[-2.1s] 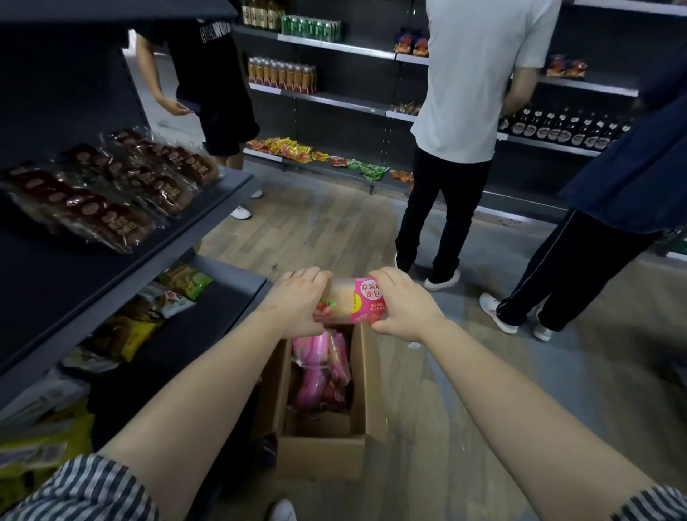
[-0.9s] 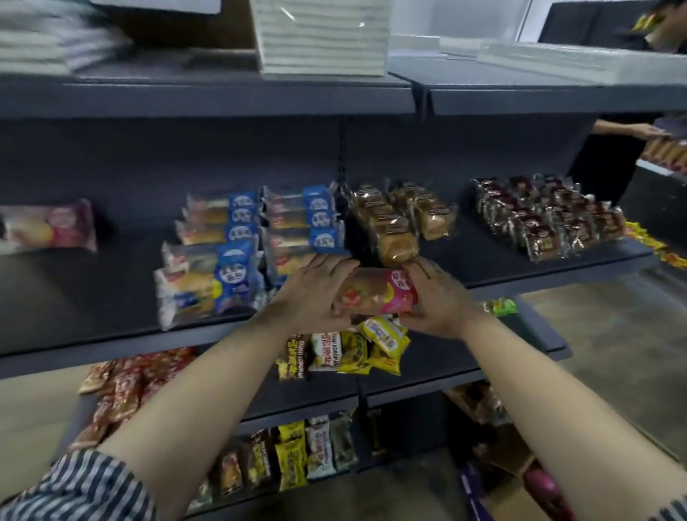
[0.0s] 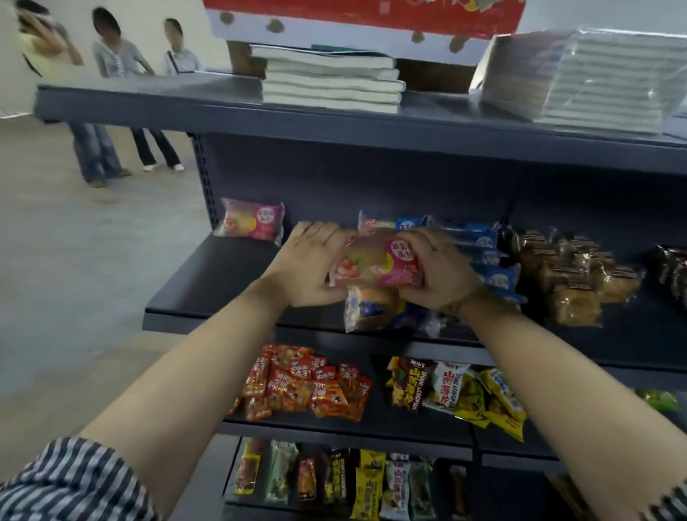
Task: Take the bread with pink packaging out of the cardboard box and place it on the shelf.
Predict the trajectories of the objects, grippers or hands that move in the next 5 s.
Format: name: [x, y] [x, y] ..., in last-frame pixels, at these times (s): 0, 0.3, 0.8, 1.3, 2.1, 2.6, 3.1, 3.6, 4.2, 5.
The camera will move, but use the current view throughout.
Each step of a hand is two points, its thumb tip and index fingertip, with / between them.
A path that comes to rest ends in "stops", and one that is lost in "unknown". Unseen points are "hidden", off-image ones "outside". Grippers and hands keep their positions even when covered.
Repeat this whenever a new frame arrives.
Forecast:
bread in pink packaging: [376, 262] [291, 257] [226, 283] [228, 261] [242, 232] [237, 230] [228, 232] [228, 232] hidden hidden
left hand: [346, 291]/[349, 239] [260, 280]/[267, 233] [205, 313]/[210, 261] [212, 276]/[213, 230] [221, 246]/[226, 202] [224, 246]/[220, 198] [229, 277]/[226, 220] [346, 316]/[353, 247] outside outside
right hand: [397, 292]/[401, 241] [320, 284]/[325, 231] [244, 307]/[258, 253] [246, 282]/[260, 235] [253, 254]/[270, 210] [248, 256]/[266, 205] [257, 277]/[276, 229] [382, 329]/[415, 273] outside outside

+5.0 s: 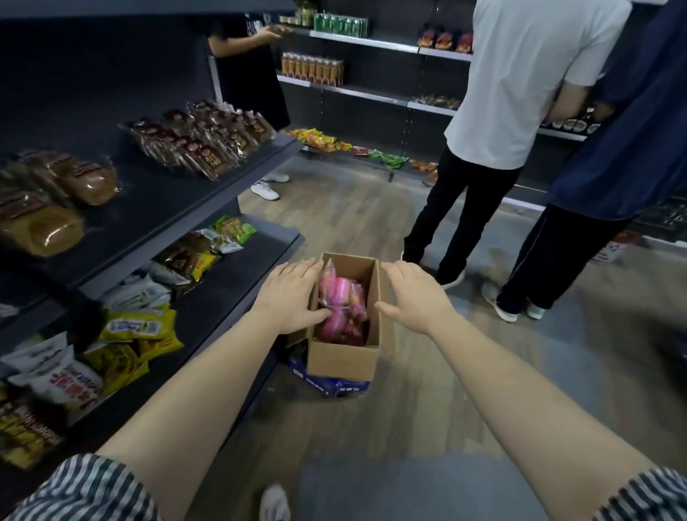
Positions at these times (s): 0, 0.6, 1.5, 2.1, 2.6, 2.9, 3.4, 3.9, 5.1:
bread in pink packaging: [327, 283] [327, 283] [327, 283] [327, 283] [327, 283] [328, 283] [329, 286] [336, 274] [362, 208]
left hand: [333, 306]/[322, 253] [326, 250]/[319, 215] [332, 239]/[315, 215] [338, 271]/[312, 252] [330, 286]/[307, 269] [328, 293]/[304, 275] [326, 294]/[302, 277] [330, 284]/[304, 265] [370, 216]/[347, 209]
right hand: [375, 300]/[383, 267] [362, 255]/[369, 231] [365, 243]/[361, 229] [360, 261]/[343, 246] [344, 281]/[327, 269] [340, 284]/[319, 276] [335, 284]/[319, 282] [343, 273]/[328, 270] [371, 225]/[358, 205]

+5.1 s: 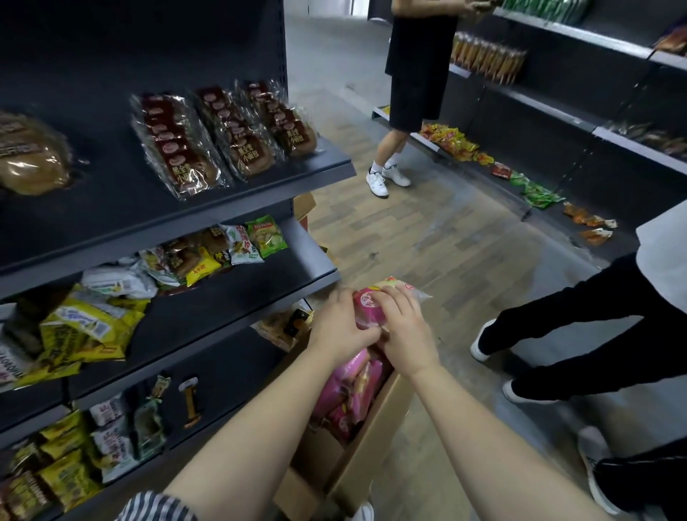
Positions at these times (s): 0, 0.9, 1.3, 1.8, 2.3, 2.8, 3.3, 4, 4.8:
bread in pink packaging: [382, 302] [371, 272] [363, 299] [360, 314] [353, 304] [351, 301] [319, 299] [187, 391] outside
left hand: [378, 327]/[355, 295] [382, 306]/[355, 281] [338, 304]/[353, 256] [335, 332]/[341, 293] [336, 323]/[338, 280] [325, 323]/[335, 272] [289, 332]/[298, 269] [123, 473]/[113, 387] outside
right hand: [382, 335]/[374, 297] [373, 285]/[385, 270] [379, 303]/[381, 292] [386, 320]/[385, 282] [375, 331]/[374, 274] [370, 336]/[375, 268] [347, 331]/[348, 267] [218, 445]/[195, 354] outside

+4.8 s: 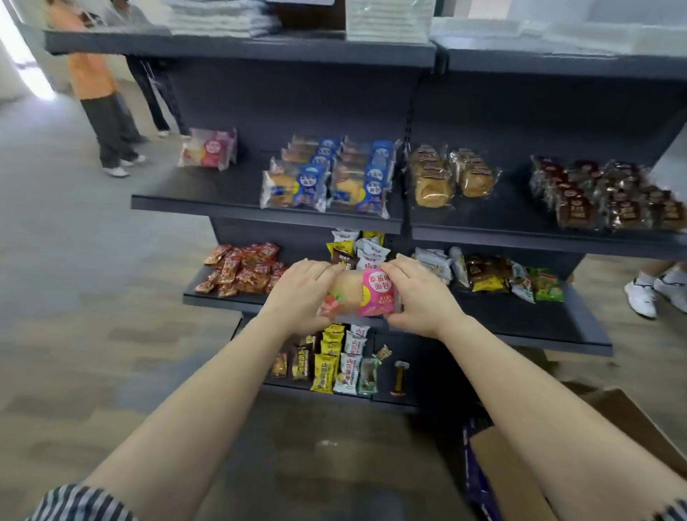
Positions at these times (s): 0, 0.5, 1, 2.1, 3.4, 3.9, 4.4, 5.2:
bread in pink packaging: [360, 292] [284, 265] [251, 214] [220, 179] [223, 177] [223, 177] hidden hidden
left hand: [331, 315]/[335, 270] [243, 273]/[249, 228] [218, 219]/[218, 178] [185, 174]/[182, 143] [248, 174]/[267, 144] [308, 200]/[340, 168] [411, 314]/[460, 267] [514, 380]/[554, 330]
right hand: [384, 316]/[381, 264] [287, 274]/[287, 226] [250, 215]/[249, 172] [202, 173]/[208, 140] [273, 173]/[291, 156] [340, 221]/[367, 200] [441, 327]/[484, 314] [544, 427]/[617, 425]

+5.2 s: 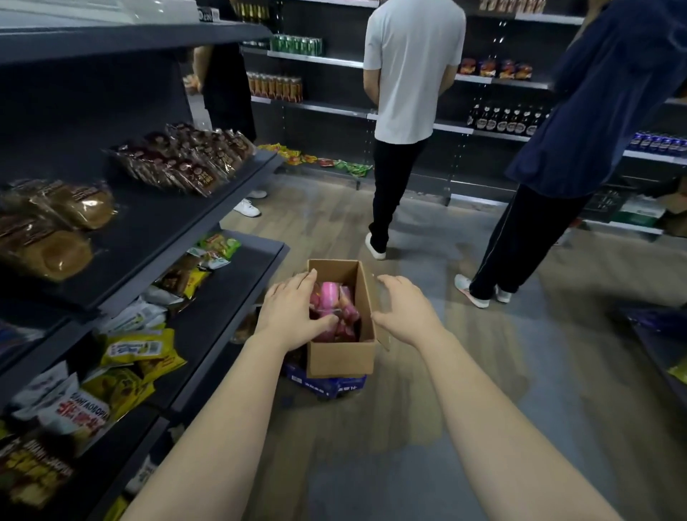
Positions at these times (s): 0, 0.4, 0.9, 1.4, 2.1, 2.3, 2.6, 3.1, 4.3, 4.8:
bread in pink packaging: [348, 305] [348, 305] [348, 305] [348, 305] [348, 305] [348, 305] [348, 305] [348, 305] [344, 298] [351, 267]
left hand: [337, 311]/[313, 263] [327, 277]/[307, 240] [320, 246]/[308, 216] [325, 239]/[312, 214] [347, 237]/[328, 222] [344, 240]/[328, 225] [339, 241]/[322, 226] [335, 253]/[320, 236] [338, 300]/[321, 286] [346, 266]/[326, 252]
right hand: [372, 312]/[379, 274] [358, 280]/[368, 252] [355, 253]/[365, 233] [357, 239]/[365, 221] [374, 233]/[372, 219] [369, 237]/[366, 225] [361, 236]/[358, 225] [348, 249]/[348, 242] [337, 296]/[344, 285] [345, 256]/[354, 241]

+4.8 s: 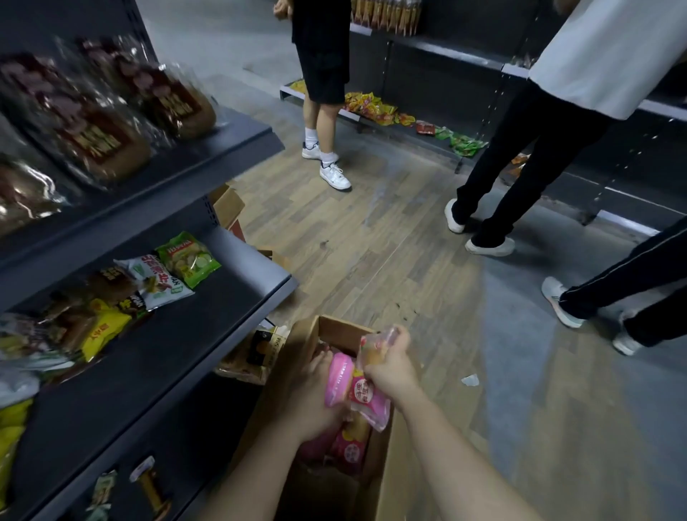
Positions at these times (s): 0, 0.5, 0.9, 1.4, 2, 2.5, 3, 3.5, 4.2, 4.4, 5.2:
bread in pink packaging: [372, 379] [403, 333] [384, 293] [403, 289] [413, 321] [385, 276] [394, 276] [384, 267] [318, 331] [255, 398] hidden
left hand: [352, 397]/[329, 343] [425, 381]/[388, 341] [383, 343]/[361, 317] [422, 337]/[395, 309] [366, 334]/[390, 278] [360, 303]/[362, 247] [365, 301]/[368, 247] [362, 291]/[363, 236] [294, 375]/[279, 289] [235, 451]/[207, 352] unknown
right hand: [363, 364]/[394, 328] [392, 334]/[435, 292] [404, 303]/[447, 282] [399, 320]/[417, 301] [430, 324]/[413, 291] [402, 318]/[397, 231] [415, 311]/[409, 241] [414, 289]/[403, 229] [358, 358]/[349, 271] [304, 421]/[297, 316] unknown

